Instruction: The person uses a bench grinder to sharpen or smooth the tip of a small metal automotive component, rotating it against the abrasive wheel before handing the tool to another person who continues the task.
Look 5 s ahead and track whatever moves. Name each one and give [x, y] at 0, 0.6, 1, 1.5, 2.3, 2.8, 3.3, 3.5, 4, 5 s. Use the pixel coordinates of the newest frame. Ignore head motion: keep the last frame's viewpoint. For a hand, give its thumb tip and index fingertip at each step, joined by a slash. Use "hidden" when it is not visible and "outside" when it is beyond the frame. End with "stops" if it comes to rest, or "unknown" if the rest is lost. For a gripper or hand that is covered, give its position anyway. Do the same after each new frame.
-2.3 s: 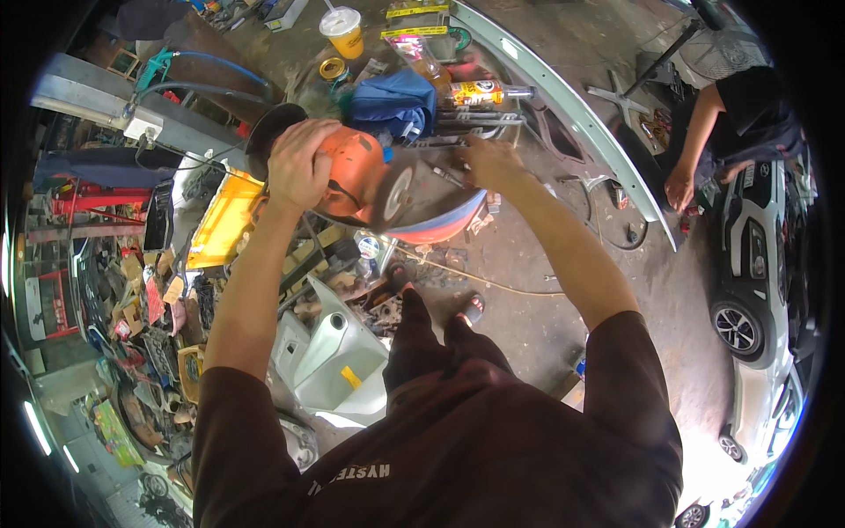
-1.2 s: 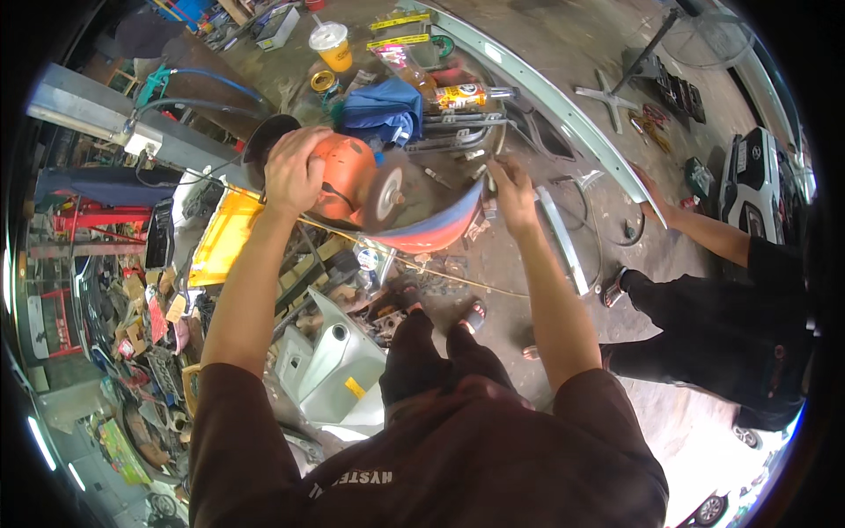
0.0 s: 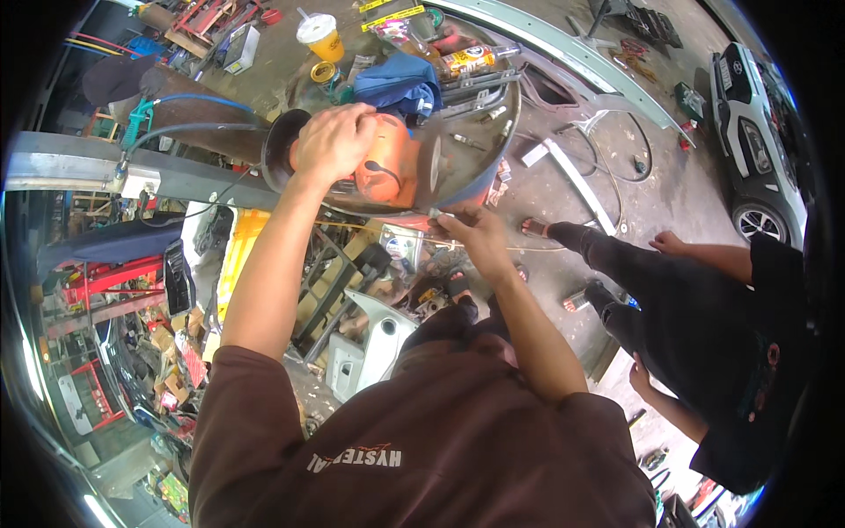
small metal spark plug: [440, 215] [447, 219] [438, 220] [458, 214] [452, 217] [456, 213] [446, 221] [464, 207] [480, 153] hidden
right hand: [444, 216]/[440, 213] [456, 220]/[451, 215] [450, 222]/[447, 215] [466, 212]/[458, 213] [461, 210]/[454, 221] [463, 210]/[456, 227] [455, 220]/[450, 226] [480, 208]/[474, 209] [487, 155]/[486, 150] [556, 333]/[556, 328]

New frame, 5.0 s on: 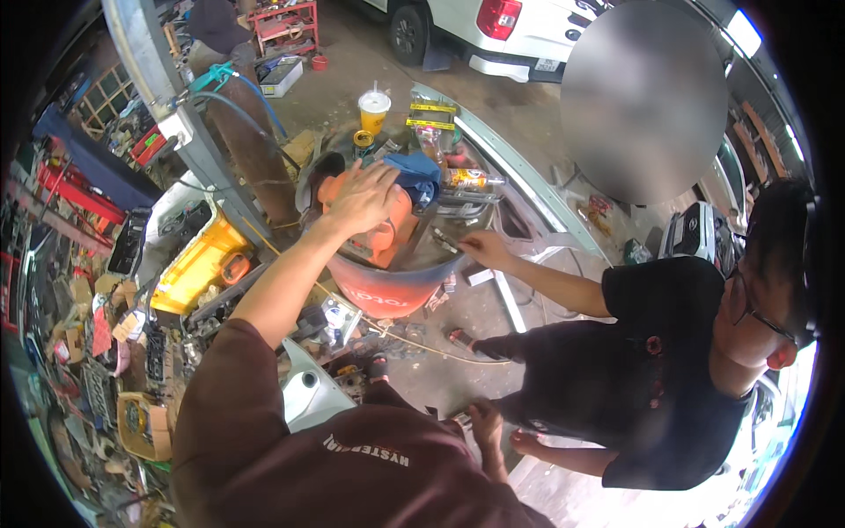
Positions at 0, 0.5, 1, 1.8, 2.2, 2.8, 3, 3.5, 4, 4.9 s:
left hand: [394, 191]/[390, 177] [376, 196]/[370, 177] [347, 470]/[340, 467] [396, 476]/[390, 476] [457, 501]/[449, 501] [486, 456]/[483, 466] [492, 442]/[490, 453] [510, 426]/[509, 435] [512, 426]/[508, 431] [504, 425]/[499, 426]
right hand: [473, 406]/[473, 404] [514, 487]/[510, 485] [482, 523]/[477, 525] [548, 470]/[543, 471] [573, 479]/[568, 481] [581, 399]/[577, 399] [590, 390]/[586, 391] [594, 371]/[589, 373] [599, 363]/[593, 366] [596, 361]/[591, 363]

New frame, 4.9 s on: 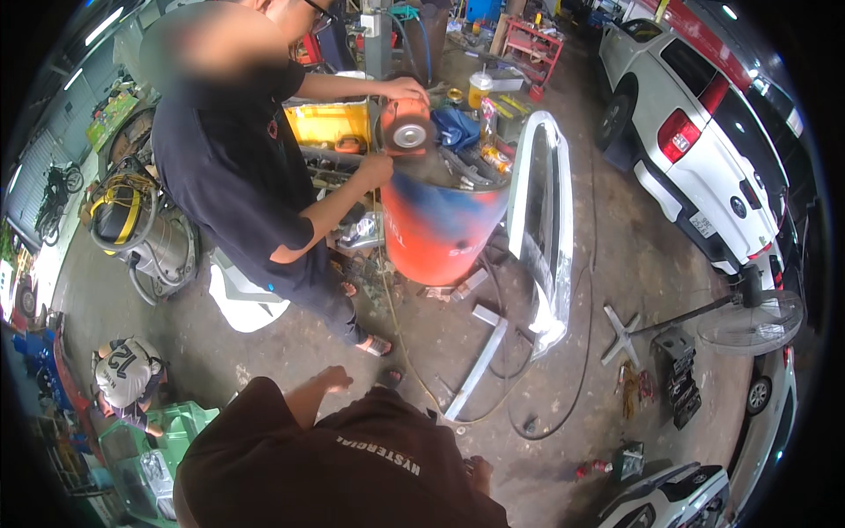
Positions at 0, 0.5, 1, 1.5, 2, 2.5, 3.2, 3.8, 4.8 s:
left hand: [347, 385]/[345, 384] [345, 381]/[336, 381] [344, 377]/[338, 387] [344, 379]/[337, 386] [347, 379]/[339, 386] [342, 380]/[336, 387] [339, 371]/[333, 378] [352, 370]/[351, 366] [354, 357]/[346, 354]
right hand: [476, 456]/[471, 456] [475, 452]/[470, 452] [474, 455]/[468, 455] [473, 453]/[469, 453] [475, 451]/[469, 452] [467, 431]/[460, 433] [427, 393]/[419, 388] [447, 482]/[436, 484] [428, 472]/[423, 470]

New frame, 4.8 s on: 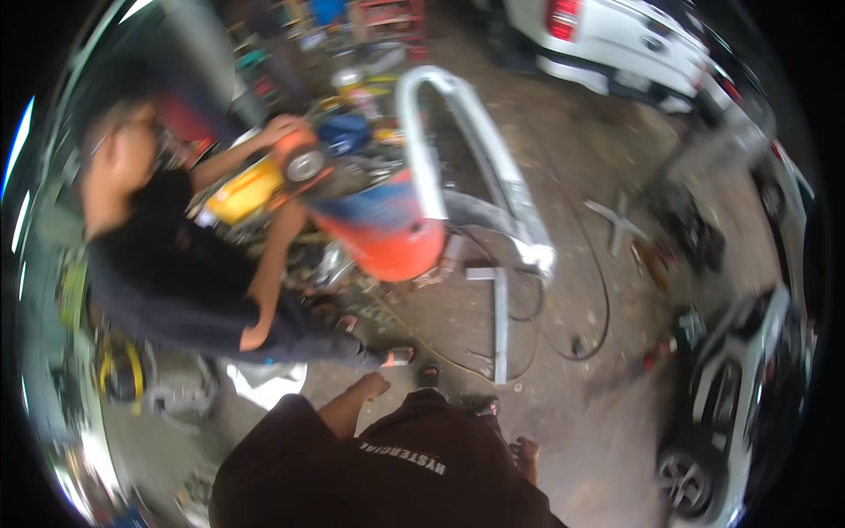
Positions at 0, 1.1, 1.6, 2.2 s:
left hand: [386, 387]/[380, 389] [396, 400]/[392, 409] [407, 402]/[400, 407] [572, 374]/[560, 378]
right hand: [518, 436]/[514, 438] [536, 415]/[535, 418] [553, 436]/[550, 438] [590, 493]/[584, 491]

